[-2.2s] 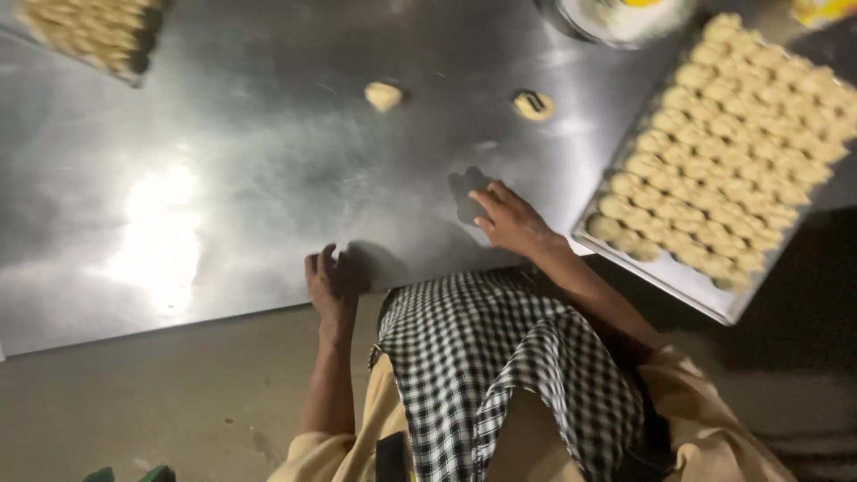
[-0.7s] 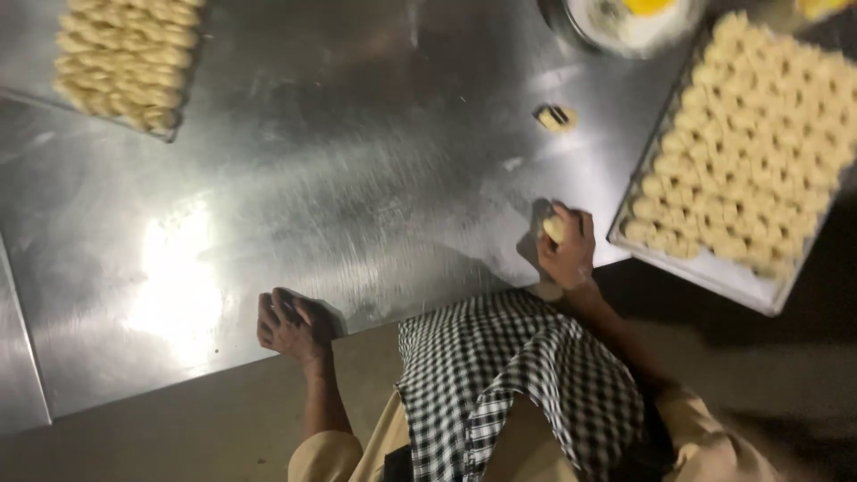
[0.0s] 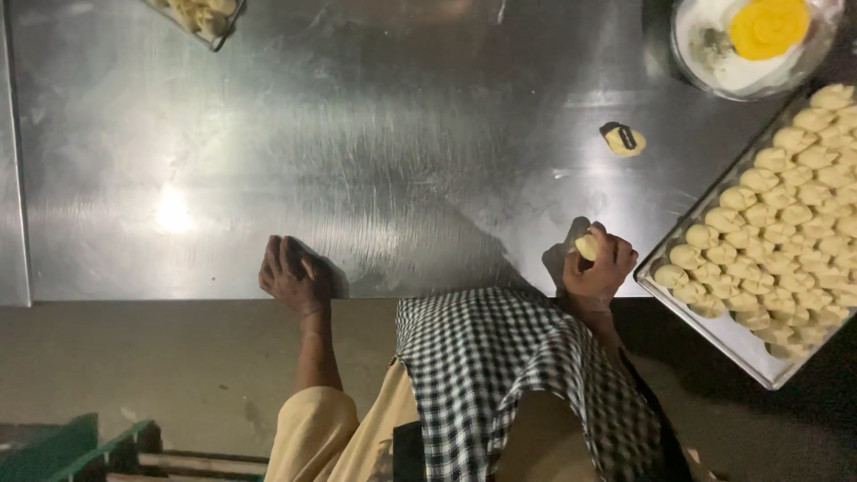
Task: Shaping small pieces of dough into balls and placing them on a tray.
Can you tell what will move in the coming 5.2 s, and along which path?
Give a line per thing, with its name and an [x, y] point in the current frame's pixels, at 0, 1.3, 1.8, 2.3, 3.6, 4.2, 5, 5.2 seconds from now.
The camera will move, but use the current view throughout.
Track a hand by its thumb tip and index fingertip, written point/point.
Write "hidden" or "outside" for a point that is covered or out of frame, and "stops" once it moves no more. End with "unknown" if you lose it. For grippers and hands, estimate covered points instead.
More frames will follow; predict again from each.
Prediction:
small dough ball: [587, 246] [608, 252] [591, 244] [596, 239] [593, 236] [595, 244] stops
large lumpy dough clump: hidden [487, 186] [472, 175] stops
left hand: [303, 255]/[285, 237] [490, 204]/[491, 158] [255, 234]/[224, 233] [292, 150]/[263, 119] [180, 263]/[156, 270] [259, 248]/[247, 242] [273, 249]/[252, 241] [286, 241]/[270, 232]
right hand: [575, 250]/[593, 227] [591, 256]/[611, 237] [580, 249]/[596, 232] [587, 244]/[603, 225] stops

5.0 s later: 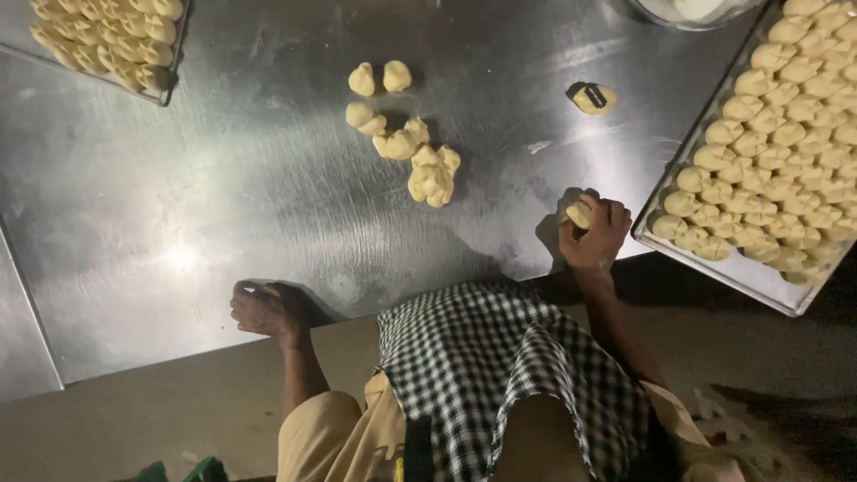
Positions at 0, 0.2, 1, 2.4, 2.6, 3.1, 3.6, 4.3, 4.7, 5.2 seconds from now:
small dough ball: [578, 214] [578, 216] [589, 201] [569, 198] [557, 140] [555, 220] [513, 113] [547, 172] [500, 186] [540, 157]
small dough ball: [396, 76] [396, 76] [406, 54] [346, 246] [347, 203] [360, 282] [336, 173] [332, 221] [381, 231] [330, 216]
left hand: [265, 287]/[243, 284] [276, 277]/[258, 272] [421, 71]/[416, 38] [364, 244]/[356, 234] [367, 191]/[355, 186] [379, 271]/[363, 259] [352, 160]/[343, 158] [351, 202]/[343, 203] [399, 223]/[386, 214] [345, 197]/[333, 195]
right hand: [570, 220]/[583, 197] [570, 220]/[584, 197] [578, 208]/[592, 184] [559, 199]/[558, 188] [537, 134]/[541, 130] [531, 227]/[529, 211] [494, 103]/[500, 101] [531, 164]/[536, 153] [488, 187]/[487, 168] [521, 145]/[524, 140]

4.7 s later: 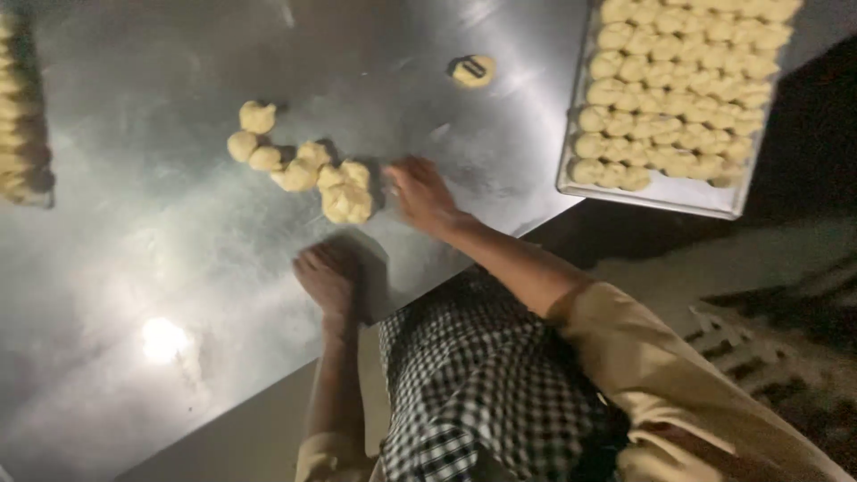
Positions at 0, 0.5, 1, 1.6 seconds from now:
small dough ball: [410, 183] [432, 142] [449, 192] [395, 145]
small dough ball: [323, 269] [269, 274] [296, 309] [276, 233]
left hand: [332, 255]/[317, 252] [276, 251]/[264, 254] [308, 285]/[297, 285] [289, 217]/[279, 215]
right hand: [399, 189]/[389, 172] [410, 137]/[410, 132] [429, 196]/[421, 187] [386, 142]/[386, 130]

